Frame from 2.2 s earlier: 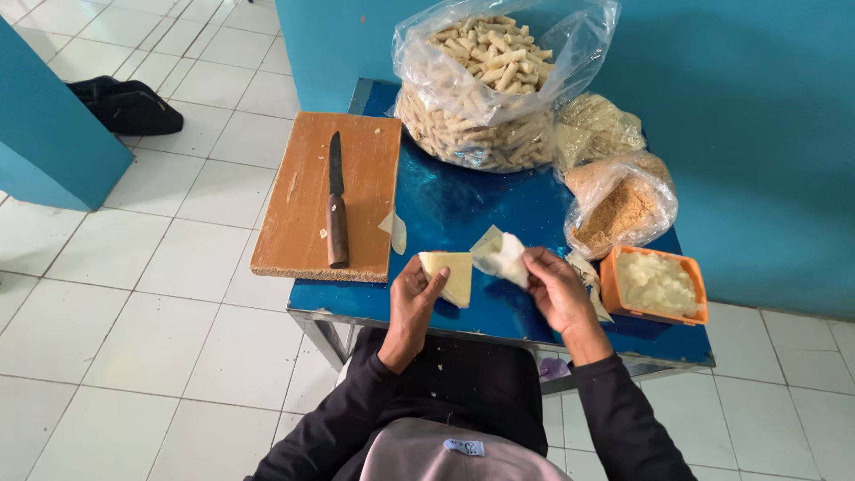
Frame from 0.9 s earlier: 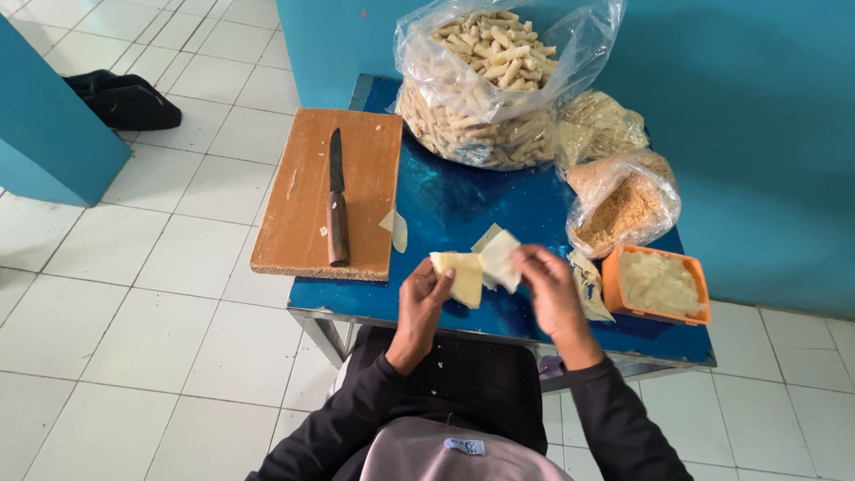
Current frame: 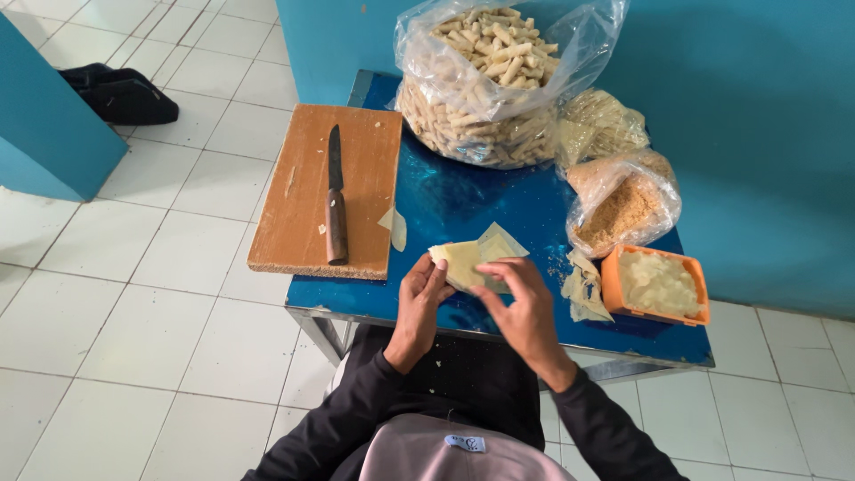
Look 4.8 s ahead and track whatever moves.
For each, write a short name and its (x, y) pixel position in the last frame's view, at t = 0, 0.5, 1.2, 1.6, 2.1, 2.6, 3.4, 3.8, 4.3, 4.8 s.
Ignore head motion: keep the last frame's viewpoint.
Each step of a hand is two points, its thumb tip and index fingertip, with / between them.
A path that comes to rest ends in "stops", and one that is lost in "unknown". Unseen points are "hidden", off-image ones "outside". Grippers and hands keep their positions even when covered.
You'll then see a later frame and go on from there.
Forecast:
stack of pale yellow pastry wrappers: (458, 263) (468, 280) (471, 281) (473, 283) (473, 282) (474, 278) (469, 282) (454, 274) (445, 262) (462, 267)
thin pastry wrapper: hidden hidden hidden hidden hidden hidden (501, 274) (528, 264) (498, 272) hidden
left hand: (441, 260)/(458, 250) (455, 267)/(468, 264) (469, 280)/(471, 256) (472, 281)/(475, 259) (466, 279)/(462, 277) (466, 279)/(475, 283) (465, 279)/(472, 275) (443, 271)/(449, 257) (419, 265)/(415, 232) (456, 276)/(448, 239)
right hand: (474, 289)/(483, 268) (479, 273)/(477, 270) (478, 275)/(477, 272) (479, 280)/(479, 276) (484, 281)/(484, 276) (476, 283)/(484, 272) (511, 273)/(508, 270) (540, 264)/(539, 256) (499, 292)/(493, 281) (463, 287)/(473, 271)

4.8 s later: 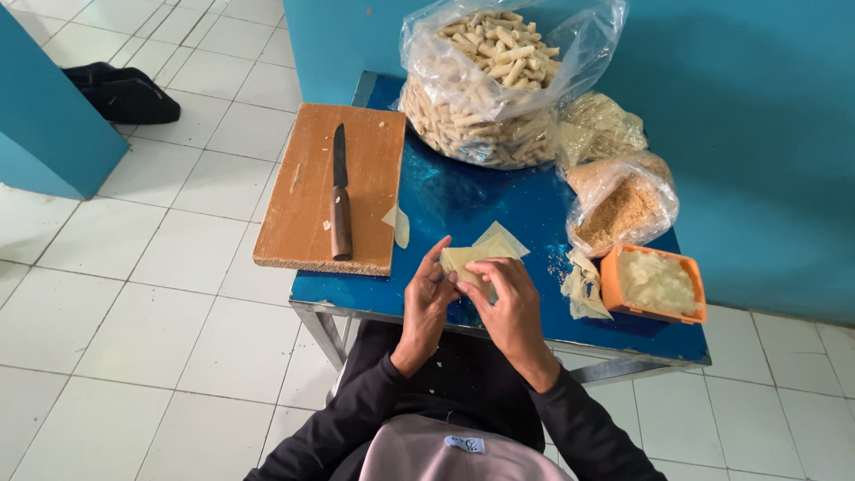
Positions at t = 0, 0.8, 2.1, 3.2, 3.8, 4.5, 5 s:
stack of pale yellow pastry wrappers: (462, 266) (457, 281) (461, 283) (421, 261) stops
thin pastry wrapper: hidden hidden (484, 274) (502, 292) (498, 299) stops
torn pastry wrapper scraps: (584, 287) (584, 287) (584, 287) (584, 287) (584, 287) (577, 301) (552, 291)
left hand: (456, 275)/(449, 238) (459, 278)/(450, 249) (444, 268)/(455, 248) (446, 297)/(486, 273) (456, 323)/(486, 299) (508, 313)/(517, 280) (533, 299)/(534, 300)
right hand: (463, 285)/(473, 269) (507, 271)/(501, 270) (491, 271)/(486, 270) (508, 319)/(491, 307) (506, 327)/(494, 309) (591, 296)/(585, 292) (569, 275)/(560, 270)

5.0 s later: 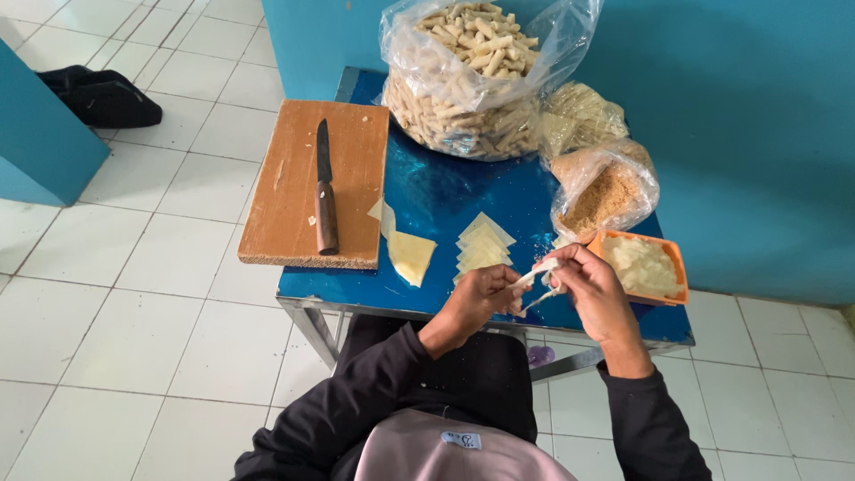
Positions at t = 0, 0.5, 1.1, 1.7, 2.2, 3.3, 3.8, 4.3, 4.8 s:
thin pastry wrapper: (383, 216) (383, 216) (431, 249) (481, 283) (490, 287) (490, 299) stops
torn pastry wrapper scraps: (540, 279) (559, 277) (562, 271) (568, 258) stops
left hand: (522, 289)/(523, 290) (554, 285)/(548, 287) (382, 203)/(379, 189) (470, 282)/(474, 266) (477, 269)/(483, 260) (477, 331)/(481, 304) (476, 331)/(482, 305) (476, 333)/(479, 298) (476, 321)/(472, 289)
right hand: (556, 264)/(547, 260) (651, 244)/(643, 235) (535, 258)/(526, 243) (490, 275)/(487, 271) (509, 286)/(506, 275) (600, 299)/(612, 268) (596, 298)/(610, 282) (542, 300)/(531, 272) (538, 293)/(500, 264)

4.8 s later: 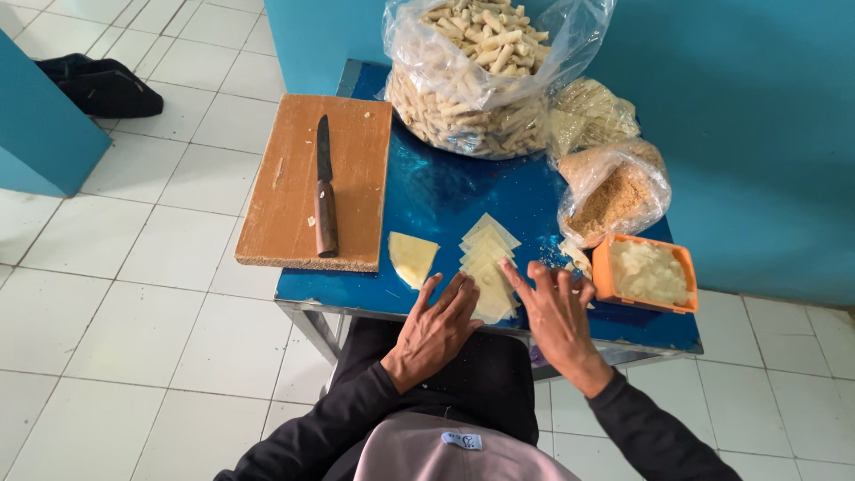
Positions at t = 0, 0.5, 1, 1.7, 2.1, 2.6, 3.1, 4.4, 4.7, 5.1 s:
left hand: (479, 322)/(475, 289) (485, 309)/(475, 287) (489, 324)/(475, 289) (491, 328)/(477, 291) (491, 328)/(476, 292) (487, 306)/(475, 288) (472, 301)/(477, 286) (463, 306)/(454, 293) (463, 302)/(463, 294) (463, 300)/(461, 291)
right hand: (542, 294)/(504, 264) (534, 274)/(481, 258) (545, 255)/(510, 227) (536, 255)/(481, 239) (536, 227)/(487, 202) (611, 216)/(597, 220) (578, 225)/(585, 228) (528, 336)/(526, 329) (530, 311)/(520, 302) (511, 317)/(517, 312)

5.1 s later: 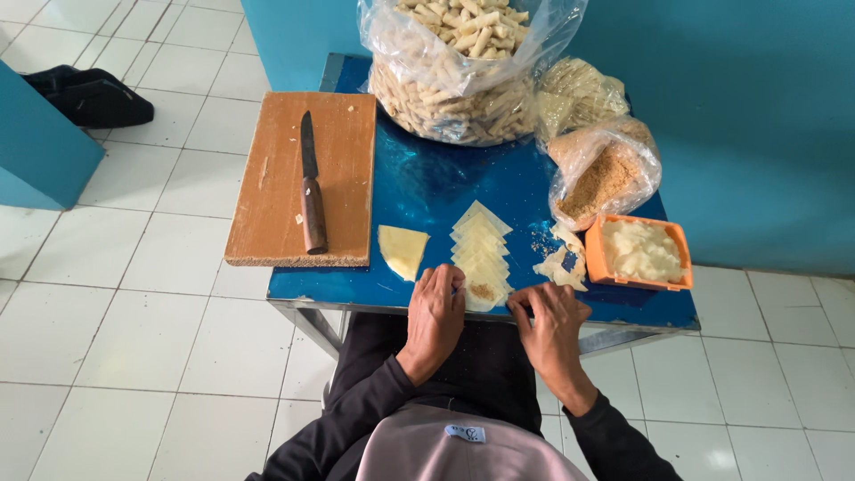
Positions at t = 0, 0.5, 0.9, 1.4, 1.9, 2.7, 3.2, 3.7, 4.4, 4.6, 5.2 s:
left hand: (460, 290)/(457, 281) (461, 284)/(462, 272) (461, 289)/(469, 265) (466, 289)/(473, 261) (470, 291)/(477, 290) (473, 301)/(484, 290) (478, 298)/(475, 286) (477, 273)/(475, 271) (481, 281)/(472, 279) (481, 280)/(472, 278) (482, 286)/(481, 271)
right hand: (510, 304)/(515, 299) (504, 303)/(499, 293) (498, 309)/(494, 295) (491, 314)/(492, 296) (495, 297)/(498, 295) (483, 311)/(491, 295) (491, 285)/(493, 285) (489, 289)/(488, 283) (488, 292)/(491, 276) stops

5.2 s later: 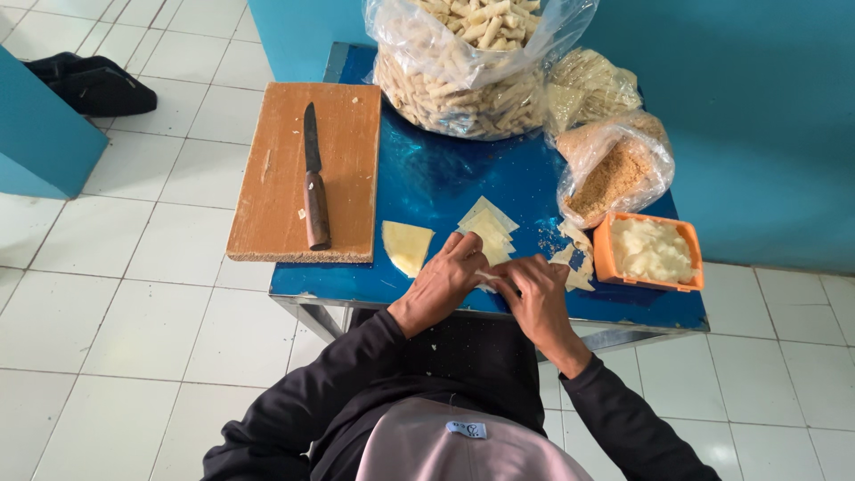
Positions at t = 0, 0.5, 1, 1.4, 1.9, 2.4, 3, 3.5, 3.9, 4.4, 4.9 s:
thin pastry wrapper: (486, 277) (488, 267) (502, 254) (504, 255) (520, 266) outside hidden hidden hidden hidden hidden
left hand: (486, 282)/(486, 267) (482, 273)/(486, 258) (474, 267)/(473, 241) (473, 272)/(470, 243) (511, 274)/(512, 246) (479, 262)/(463, 234) (471, 265)/(459, 258) (463, 276)/(460, 253) (466, 278)/(462, 265) (464, 269)/(461, 265) (469, 274)/(470, 265)
right hand: (488, 283)/(495, 272) (492, 275)/(495, 264) (518, 261)/(497, 249) (504, 261)/(503, 246) (531, 258)/(523, 259) (594, 21)/(572, 8) (599, 201)/(593, 200) (593, 197)/(593, 210) (483, 275)/(485, 271) (539, 302)/(511, 282) (514, 285)/(522, 284)

